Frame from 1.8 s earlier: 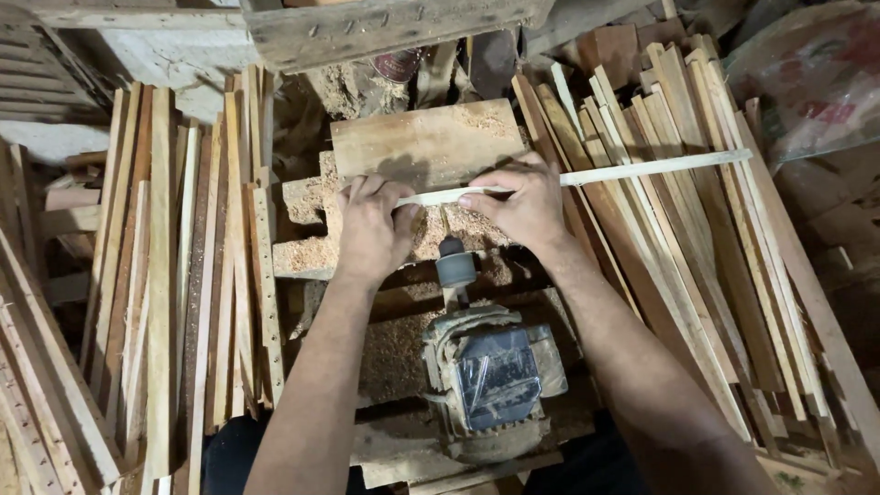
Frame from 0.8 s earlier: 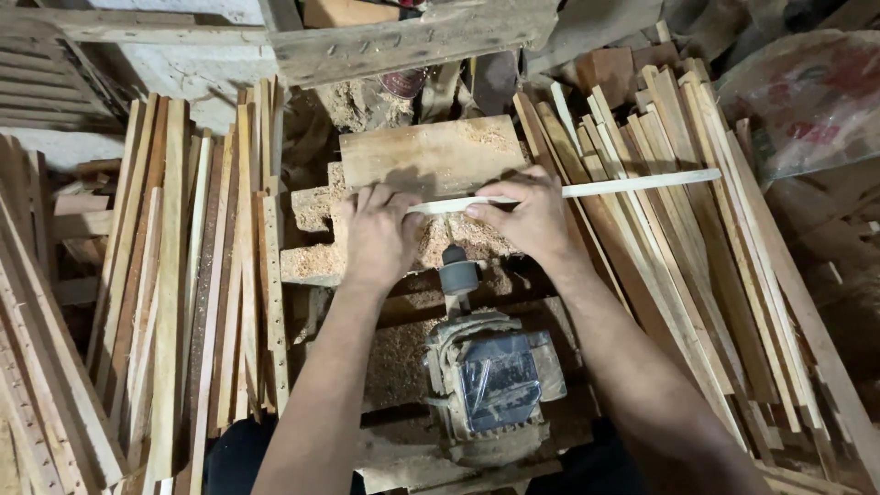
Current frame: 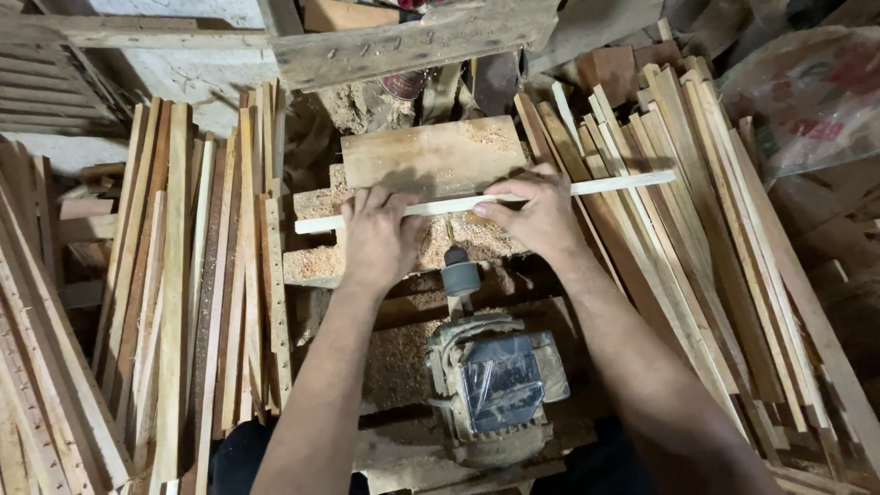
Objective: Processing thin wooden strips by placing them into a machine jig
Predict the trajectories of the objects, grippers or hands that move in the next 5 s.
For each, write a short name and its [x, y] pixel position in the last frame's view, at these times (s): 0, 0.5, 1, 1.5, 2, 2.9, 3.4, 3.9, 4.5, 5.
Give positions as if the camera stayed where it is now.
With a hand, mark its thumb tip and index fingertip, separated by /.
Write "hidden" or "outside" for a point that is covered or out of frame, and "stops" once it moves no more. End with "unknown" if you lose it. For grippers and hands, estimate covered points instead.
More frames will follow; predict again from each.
thin pale wooden strip: [487, 201] [482, 203] [483, 206] [483, 208] [464, 200] [461, 208] [454, 207] [443, 209] [441, 211] [421, 210]

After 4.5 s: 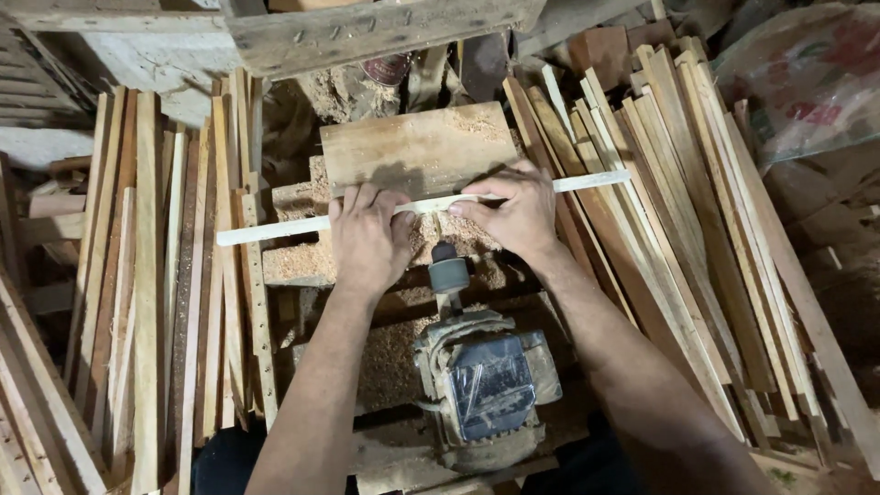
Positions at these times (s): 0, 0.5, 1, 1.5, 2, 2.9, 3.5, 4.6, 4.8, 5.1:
thin pale wooden strip: [428, 205] [407, 204] [406, 206] [393, 203] [385, 207] [378, 209] [365, 213] [332, 210] stops
left hand: [410, 217]/[406, 207] [409, 217]/[402, 200] [407, 216]/[401, 206] [394, 213]/[386, 203] [409, 214]/[404, 206] [414, 214]/[410, 196] [407, 215]/[401, 206] [379, 209]/[380, 205] [377, 209]/[380, 207] [385, 203]/[388, 198]
right hand: [454, 208]/[466, 195] [456, 207]/[469, 191] [459, 207]/[470, 194] [469, 200]/[481, 182] [465, 205]/[478, 187] [455, 204]/[465, 192] [452, 205]/[466, 191] [485, 193]/[497, 176] [488, 194]/[501, 173] [494, 188]/[506, 172]

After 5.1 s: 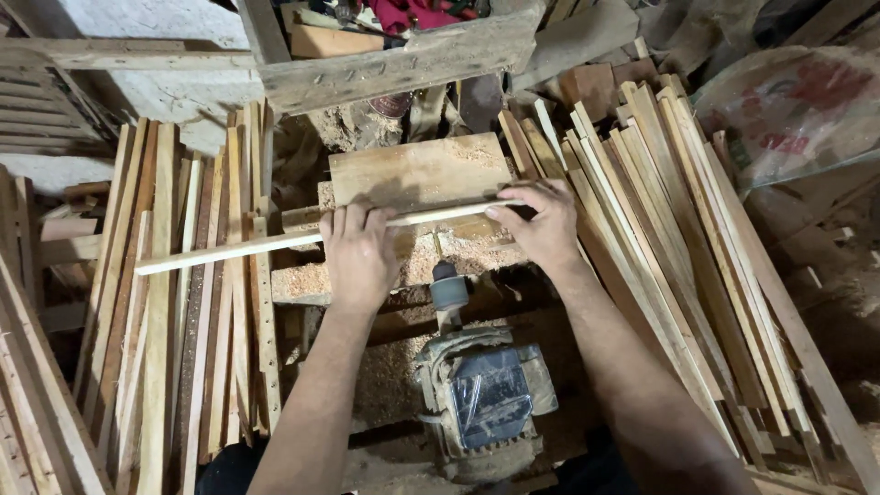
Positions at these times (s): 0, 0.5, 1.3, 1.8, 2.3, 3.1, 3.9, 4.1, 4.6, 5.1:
thin pale wooden strip: [344, 232] [340, 231] [323, 239] [279, 249] [277, 254] [272, 257] [252, 260] [246, 262] [237, 260] [233, 263]
left hand: [389, 226]/[391, 222] [396, 227]/[388, 219] [393, 233]/[390, 224] [409, 236]/[407, 219] [413, 236]/[411, 227] [413, 241]/[410, 230] [411, 240]/[409, 231] [411, 241]/[407, 233] [413, 238]/[409, 227] [408, 239]/[405, 226]
right hand: [491, 212]/[501, 197] [502, 203]/[504, 188] [470, 219]/[475, 200] [460, 225]/[462, 212] [458, 226]/[462, 213] [460, 231]/[464, 219] [451, 232]/[450, 219] [453, 235]/[453, 222] [446, 231]/[444, 218] [447, 231]/[441, 215]

